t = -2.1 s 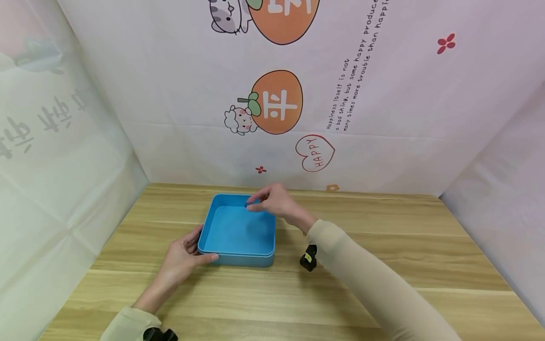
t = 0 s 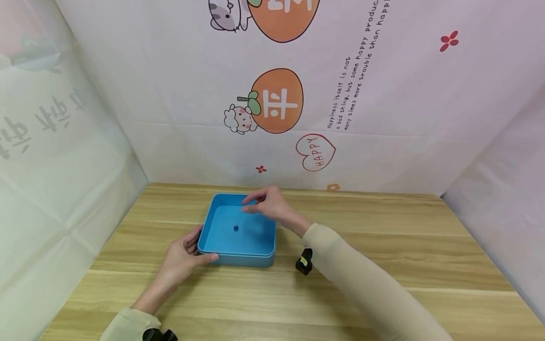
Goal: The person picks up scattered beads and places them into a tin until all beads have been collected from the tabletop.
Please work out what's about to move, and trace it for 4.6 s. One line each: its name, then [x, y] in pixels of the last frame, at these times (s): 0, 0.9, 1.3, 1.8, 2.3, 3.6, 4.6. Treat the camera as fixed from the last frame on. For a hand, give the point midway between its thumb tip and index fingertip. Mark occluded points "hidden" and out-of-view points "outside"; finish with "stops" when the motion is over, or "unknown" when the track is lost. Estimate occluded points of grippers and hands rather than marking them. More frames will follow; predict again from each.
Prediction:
right hand: [249, 207] [299, 214] [313, 220] [325, 223] [333, 228] [331, 232] [328, 238]

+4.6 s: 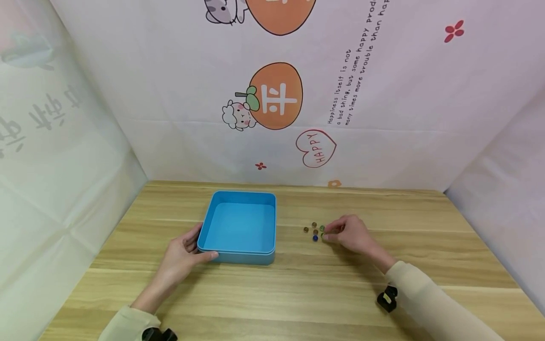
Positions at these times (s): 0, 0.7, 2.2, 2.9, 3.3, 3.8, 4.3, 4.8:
yellow-green glass bead: [324, 236] [323, 236] [319, 217] [309, 207] [299, 205] [288, 202] [277, 199] [266, 196]
right hand: [329, 236] [329, 237] [325, 218] [316, 210] [306, 207] [293, 204] [283, 201] [271, 200]

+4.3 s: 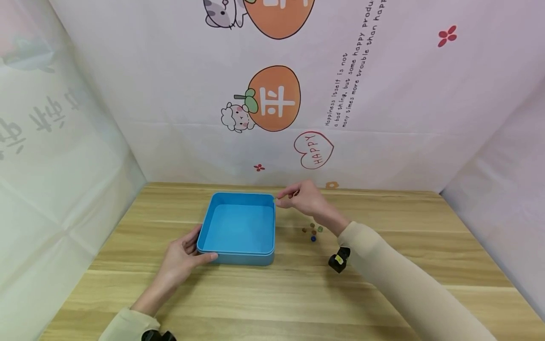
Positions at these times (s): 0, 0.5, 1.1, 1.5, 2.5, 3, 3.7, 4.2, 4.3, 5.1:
yellow-green glass bead: [276, 200] [264, 197] [252, 198] [241, 201] [236, 211] [232, 213] [239, 232] stops
right hand: [281, 202] [270, 201] [257, 201] [247, 204] [241, 213] [238, 213] [256, 208] [286, 210] [292, 211] [316, 215]

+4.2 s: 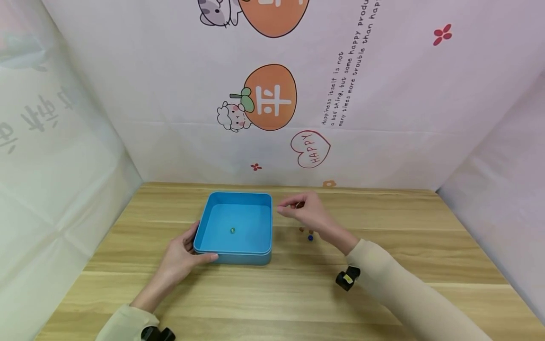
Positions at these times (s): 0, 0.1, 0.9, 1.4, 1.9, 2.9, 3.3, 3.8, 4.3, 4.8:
right hand: [283, 209] [288, 210] [312, 214] [323, 215] [332, 212] [327, 217] [326, 219] [326, 221] [325, 224] [324, 226]

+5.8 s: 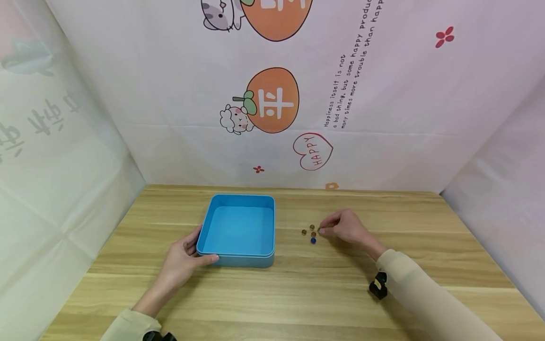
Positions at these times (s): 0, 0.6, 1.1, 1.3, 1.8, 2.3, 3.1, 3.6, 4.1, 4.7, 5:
pale green glass bead: [320, 229] [320, 230] [322, 227] [324, 224] [324, 220] [319, 212] [300, 203] [279, 201] [260, 201] [244, 208] [237, 210]
right hand: [326, 230] [326, 231] [329, 228] [330, 227] [330, 221] [325, 213] [306, 205] [284, 202] [267, 205] [250, 209] [244, 212]

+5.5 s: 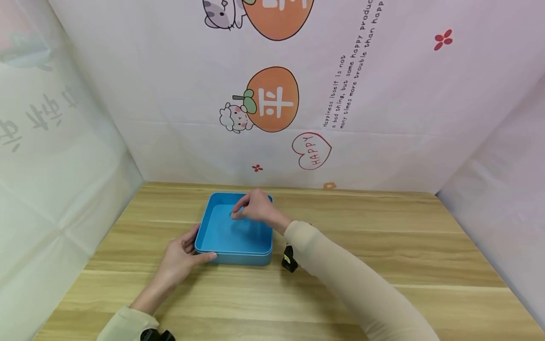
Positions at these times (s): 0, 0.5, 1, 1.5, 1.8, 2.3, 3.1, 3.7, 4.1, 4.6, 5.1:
pale green glass bead: [232, 214] [235, 228] stops
right hand: [237, 215] [236, 213] [253, 210] [283, 215] [300, 218] [319, 224] [327, 228] [324, 224] [324, 231] [321, 239] [318, 241]

